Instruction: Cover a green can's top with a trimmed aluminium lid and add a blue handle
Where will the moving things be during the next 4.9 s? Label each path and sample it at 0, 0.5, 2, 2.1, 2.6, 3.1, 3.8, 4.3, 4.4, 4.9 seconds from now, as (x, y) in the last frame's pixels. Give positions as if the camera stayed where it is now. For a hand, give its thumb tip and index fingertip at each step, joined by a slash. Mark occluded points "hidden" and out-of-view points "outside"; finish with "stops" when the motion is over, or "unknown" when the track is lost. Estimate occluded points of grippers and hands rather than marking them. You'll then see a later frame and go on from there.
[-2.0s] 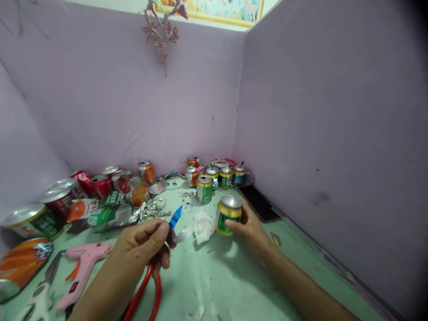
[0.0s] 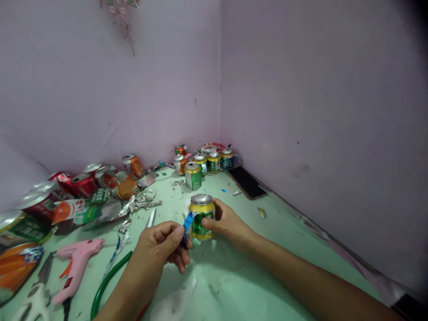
blue and silver aluminium strip: (188, 224) (188, 223) (187, 221) (187, 220) (187, 220) (182, 265) (182, 254) (182, 230) (183, 227) (188, 227)
left hand: (191, 227)/(191, 245) (190, 226)/(190, 244) (188, 224)/(188, 240) (188, 224)/(189, 239) (189, 224)/(190, 239) (178, 258)/(174, 276) (173, 240)/(173, 244) (184, 234)/(179, 232) (185, 232)/(181, 232) (188, 235)/(186, 240)
right hand: (202, 221)/(200, 202) (204, 220)/(201, 202) (204, 215)/(203, 200) (204, 215)/(203, 200) (204, 216)/(204, 201) (203, 211)/(205, 200) (203, 211)/(206, 200) (199, 219)/(203, 203) (199, 219)/(203, 203) (197, 225)/(201, 204)

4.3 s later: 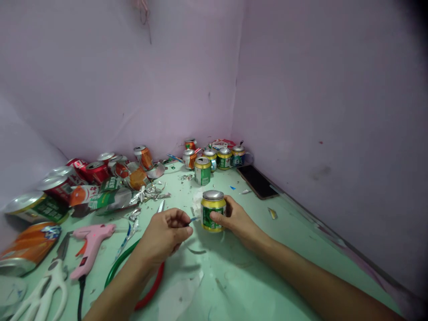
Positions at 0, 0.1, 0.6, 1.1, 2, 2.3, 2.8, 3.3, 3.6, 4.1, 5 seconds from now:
short green and yellow can with silver lid: (213, 211) (213, 210) (212, 212) (212, 212) (211, 214) (218, 206) (238, 195) (233, 194) stops
blue and silver aluminium strip: (193, 223) (194, 219) (200, 220) (195, 220) (201, 226) (199, 220) (191, 215) (196, 216) (203, 213) (202, 218) (174, 285)
left hand: (195, 227)/(189, 224) (196, 224)/(191, 224) (200, 228)/(197, 232) (200, 226)/(195, 230) (205, 234)/(199, 238) (201, 231)/(200, 236) (194, 224)/(192, 230) (200, 227)/(201, 234) (199, 233)/(206, 232) (134, 269)/(147, 247) (172, 252)/(158, 235)
right hand: (210, 213)/(212, 198) (210, 213)/(212, 198) (207, 219)/(211, 199) (207, 220)/(212, 198) (207, 225)/(211, 199) (213, 217)/(217, 192) (237, 211)/(234, 185) (240, 189)/(240, 176) (196, 219)/(189, 225) (198, 219)/(195, 220) (191, 301)/outside

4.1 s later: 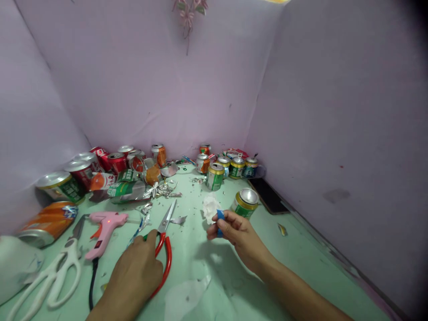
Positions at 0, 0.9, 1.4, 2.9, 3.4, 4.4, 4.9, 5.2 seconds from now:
blue and silver aluminium strip: (219, 221) (190, 281) (192, 268) (210, 251) (208, 255) (215, 237) (228, 221) (230, 220)
scissors with red and green handles: (160, 235) (167, 230) (154, 234) (183, 238) (191, 246) (194, 250) stops
left hand: (146, 260)/(157, 242) (189, 249)/(174, 230) (182, 242)/(158, 228) (197, 246)/(187, 235) (204, 261)/(192, 241) (197, 258)/(191, 240) (183, 267)/(192, 239) (179, 266)/(190, 240)
right hand: (217, 221)/(211, 222) (206, 300)/(183, 318) (182, 309)/(189, 246) (213, 231)/(210, 234) (210, 233)/(210, 244) (218, 218)/(220, 229) (235, 208)/(231, 211) (234, 209)/(230, 211)

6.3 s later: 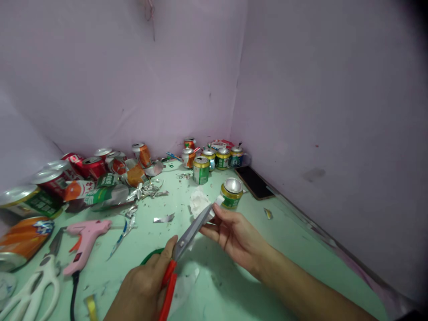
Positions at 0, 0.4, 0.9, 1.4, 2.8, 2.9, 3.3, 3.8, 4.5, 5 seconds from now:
blue and silver aluminium strip: (210, 215) (202, 222) (203, 223) (194, 243) (190, 256) (190, 256) (187, 267) (193, 245) (200, 230) (190, 207)
scissors with red and green handles: (175, 255) (146, 236) (146, 239) stops
left hand: (162, 270)/(176, 238) (143, 243)/(143, 233) (141, 247)/(136, 234) (177, 276)/(197, 266) (189, 263)/(188, 271) (188, 263)/(187, 270) (188, 267)/(183, 282) (181, 256)/(177, 254) (195, 230)/(195, 223) (202, 214)/(196, 215)
right hand: (212, 205)/(207, 208) (211, 206)/(207, 210) (206, 208)/(208, 217) (193, 226)/(196, 239) (188, 251)/(174, 242) (189, 253)/(175, 243) (196, 262)/(180, 247) (186, 244)/(180, 255) (201, 226)/(197, 242) (209, 210)/(201, 218)

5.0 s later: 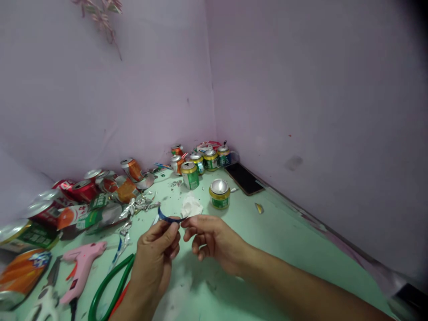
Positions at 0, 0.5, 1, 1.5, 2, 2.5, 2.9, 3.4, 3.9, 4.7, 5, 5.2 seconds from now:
short green and yellow can with silver lid: (219, 194) (219, 194) (219, 194) (204, 209) (195, 225) (194, 227) (192, 229) (192, 228) (193, 228) stops
blue and silver aluminium strip: (170, 218) (190, 213) (163, 220) (176, 250) (178, 260) (175, 263) (177, 258) (177, 258) (176, 244) (181, 233) stops
left hand: (181, 223)/(178, 225) (191, 235)/(187, 237) (164, 229)/(158, 221) (178, 236)/(175, 250) (181, 240)/(178, 253) (181, 238)/(174, 252) (181, 238)/(176, 251) (180, 237)/(174, 250) (181, 226)/(180, 241) (181, 230)/(176, 253) stops
right hand: (189, 219)/(183, 227) (197, 215)/(200, 215) (215, 196)/(225, 167) (201, 218)/(202, 193) (192, 240)/(190, 205) (189, 242)/(187, 208) (187, 238)/(189, 208) (186, 239)/(190, 206) (185, 235)/(189, 207) (187, 232)/(192, 205) stops

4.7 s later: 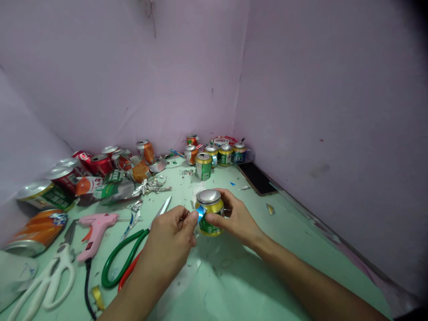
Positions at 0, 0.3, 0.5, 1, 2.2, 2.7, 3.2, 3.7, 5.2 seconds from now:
short green and yellow can with silver lid: (210, 212) (210, 212) (210, 212) (210, 212) (220, 204) stops
blue and silver aluminium strip: (199, 216) (200, 215) (200, 216) (199, 219) (185, 206) (198, 246) (200, 232) (202, 231) (226, 192)
left hand: (200, 213)/(194, 234) (201, 211)/(196, 230) (202, 211)/(197, 232) (201, 210)/(199, 228) (186, 200)/(182, 220) (206, 243)/(201, 254) (196, 243)/(195, 236) (161, 248)/(172, 233) unknown
right hand: (205, 216)/(208, 193) (204, 216)/(209, 193) (204, 215)/(209, 194) (204, 216)/(209, 194) (218, 204)/(223, 176) (213, 247)/(195, 252) (215, 228)/(206, 224) (206, 223)/(211, 223) (234, 192)/(239, 197)

